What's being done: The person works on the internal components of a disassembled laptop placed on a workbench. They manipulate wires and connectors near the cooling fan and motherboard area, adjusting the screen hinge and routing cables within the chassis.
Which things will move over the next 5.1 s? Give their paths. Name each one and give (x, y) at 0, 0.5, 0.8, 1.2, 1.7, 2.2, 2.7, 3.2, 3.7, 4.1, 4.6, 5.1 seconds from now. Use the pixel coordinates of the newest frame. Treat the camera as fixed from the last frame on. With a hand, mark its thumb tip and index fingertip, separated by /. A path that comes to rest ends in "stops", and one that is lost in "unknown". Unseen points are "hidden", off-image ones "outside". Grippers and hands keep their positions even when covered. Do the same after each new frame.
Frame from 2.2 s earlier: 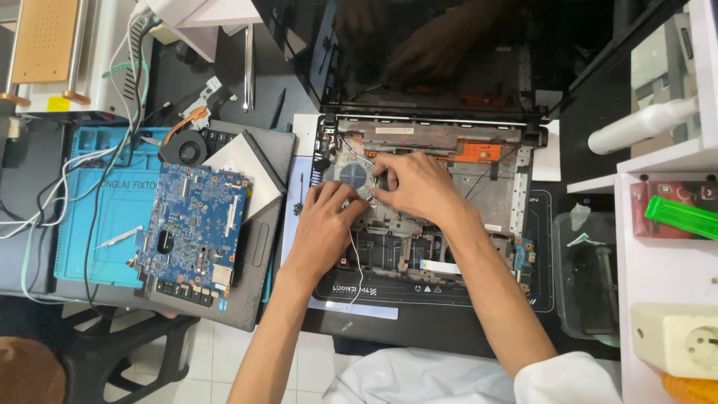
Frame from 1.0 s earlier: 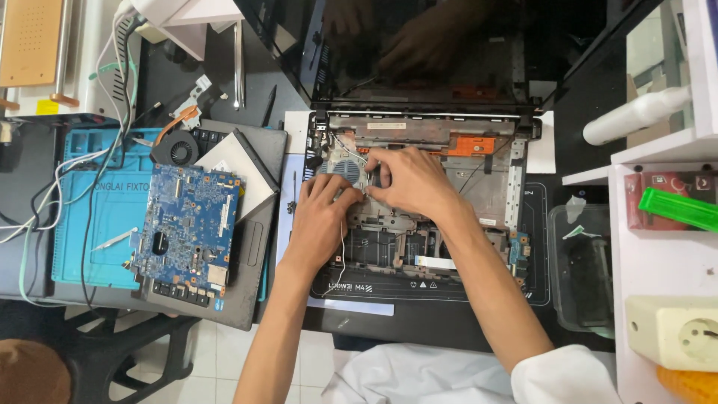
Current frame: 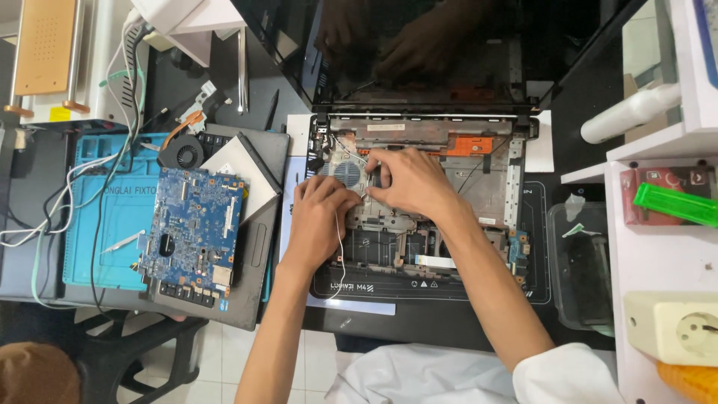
thin white antenna wire: (339, 230) (343, 231) (344, 229) (343, 229) (351, 234) (352, 239) (342, 230) (342, 242) (341, 234) (334, 238) (331, 242) (322, 220)
left hand: (350, 201)/(356, 199) (346, 206)/(357, 199) (348, 196)/(353, 192) (348, 204)/(354, 195) (347, 213)/(360, 198) (353, 213)/(359, 202) (347, 214)/(356, 203) (352, 219)/(356, 211) (347, 204)/(351, 199) (332, 216)/(342, 206) (334, 223)/(343, 212) (318, 225)/(334, 213)
right hand: (371, 192)/(373, 170) (372, 193)/(373, 172) (372, 193)/(374, 171) (371, 193)/(373, 170) (371, 188)/(372, 170) (371, 190)/(372, 170) (370, 191)/(373, 171) (380, 207)/(369, 190) (386, 211)/(371, 205) (385, 209)/(371, 196) (391, 216)/(361, 202) (392, 219)/(358, 206)

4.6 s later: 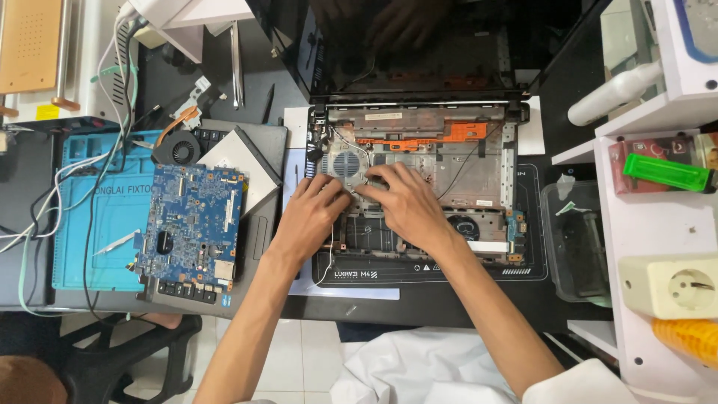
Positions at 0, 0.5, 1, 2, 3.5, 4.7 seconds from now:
thin white antenna wire: (332, 229) (323, 207) (329, 214) (340, 227) (329, 186) (340, 201)
left hand: (335, 210)/(343, 199) (319, 212)/(335, 199) (313, 241)/(323, 229) (361, 265)/(347, 278) (334, 192)/(330, 194) (340, 201)/(334, 200)
right hand: (390, 201)/(361, 188) (391, 204)/(357, 193) (392, 210)/(354, 196) (391, 211)/(352, 200) (390, 210)/(351, 197) (366, 215)/(352, 196)

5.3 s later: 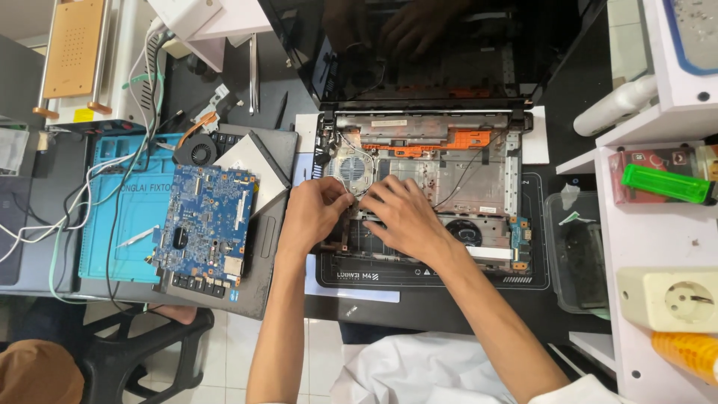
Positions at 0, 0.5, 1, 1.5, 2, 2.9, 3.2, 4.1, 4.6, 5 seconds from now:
thin white antenna wire: (351, 195) (355, 197) (352, 198) (353, 197) (358, 195) (343, 209) (340, 209) (335, 208) (343, 197) (343, 214)
left hand: (351, 197)/(344, 197) (349, 200)/(342, 202) (347, 215)/(320, 209) (351, 189)/(347, 186) (348, 200)/(351, 195) (338, 216)/(346, 197) (330, 254)/(325, 241) (328, 254)/(320, 250) (356, 248)/(347, 225) (360, 257)/(347, 230)
right hand: (368, 225)/(366, 205) (370, 224)/(366, 209) (369, 224)/(364, 209) (369, 224)/(365, 209) (368, 224)/(368, 215) (352, 184)/(339, 177) (356, 187)/(338, 179) (350, 236)/(344, 210) (352, 235)/(341, 212) (357, 229)/(339, 204)

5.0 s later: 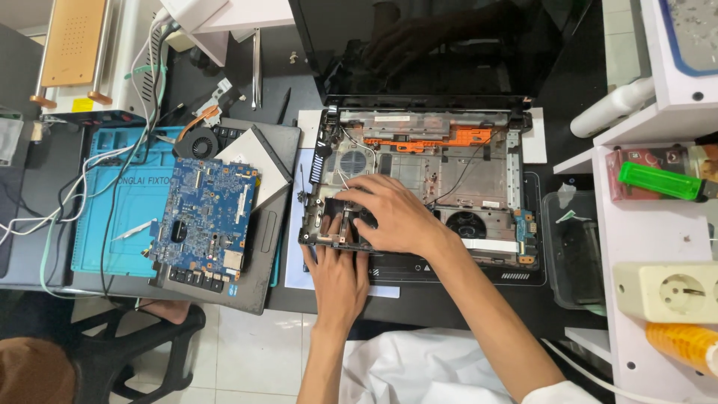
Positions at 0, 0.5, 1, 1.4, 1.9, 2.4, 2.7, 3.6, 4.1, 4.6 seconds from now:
thin white antenna wire: (346, 208) (346, 210) (351, 212) (351, 211) (355, 217) (358, 220) (361, 235) (370, 238) stops
left hand: (361, 251)/(348, 224) (369, 263)/(351, 237) (376, 287)/(358, 260) (362, 267)/(356, 259) (353, 255)/(339, 257) (346, 257)/(343, 260) (363, 282)/(360, 291) (385, 309)/(376, 318) (356, 298)/(353, 280) (357, 278)/(349, 259)
right hand: (358, 223)/(341, 198) (368, 221)/(340, 194) (365, 218)/(342, 175) (364, 214)/(343, 176) (363, 214)/(343, 178) (361, 214)/(343, 177) (360, 214)/(343, 177) (360, 214)/(343, 181) stops

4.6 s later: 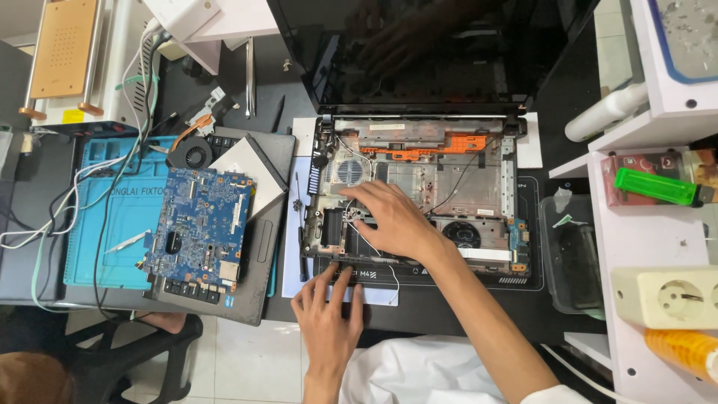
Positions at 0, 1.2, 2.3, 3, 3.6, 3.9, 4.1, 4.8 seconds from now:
left hand: (356, 287)/(347, 268) (336, 210)/(340, 202) (334, 208)/(338, 201) (329, 211)/(335, 200) (333, 219)/(341, 211) (347, 214)/(349, 200) (352, 206)/(352, 195) (353, 205)/(348, 201)
right hand: (357, 223)/(343, 192) (357, 225)/(345, 186) (357, 224)/(346, 181) (357, 226)/(347, 182) (356, 227)/(351, 177) (357, 224)/(352, 170) (364, 211)/(360, 162) (376, 204)/(364, 166)

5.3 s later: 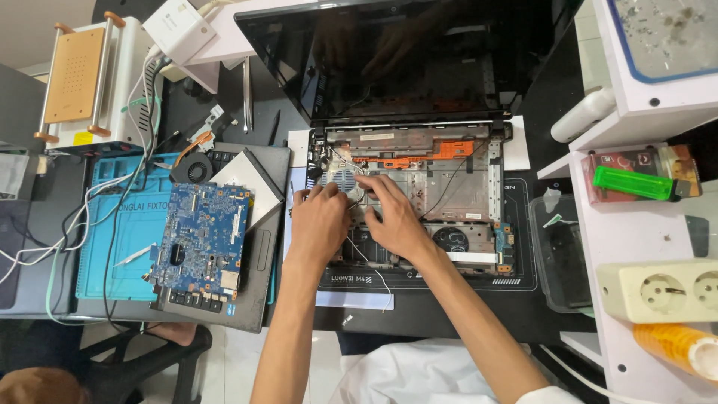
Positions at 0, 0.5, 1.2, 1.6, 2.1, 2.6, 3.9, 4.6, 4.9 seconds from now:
thin white antenna wire: (358, 251) (358, 251) (358, 251) (358, 251) (358, 251) (358, 251) (365, 255) (369, 234) (388, 238)
left hand: (344, 213)/(342, 208) (343, 216)/(338, 204) (342, 214)/(339, 204) (340, 215)/(347, 205) (340, 220)/(344, 215) (333, 220)/(344, 213) (355, 261)/(353, 248) (376, 272)/(373, 247) (376, 273)/(375, 248)
right hand: (370, 209)/(356, 177) (370, 210)/(356, 189) (370, 209)/(357, 191) (370, 209)/(358, 191) (369, 210)/(357, 193) (369, 216)/(355, 205) (373, 220)/(349, 212) (378, 217)/(355, 205) (417, 220)/(394, 207)

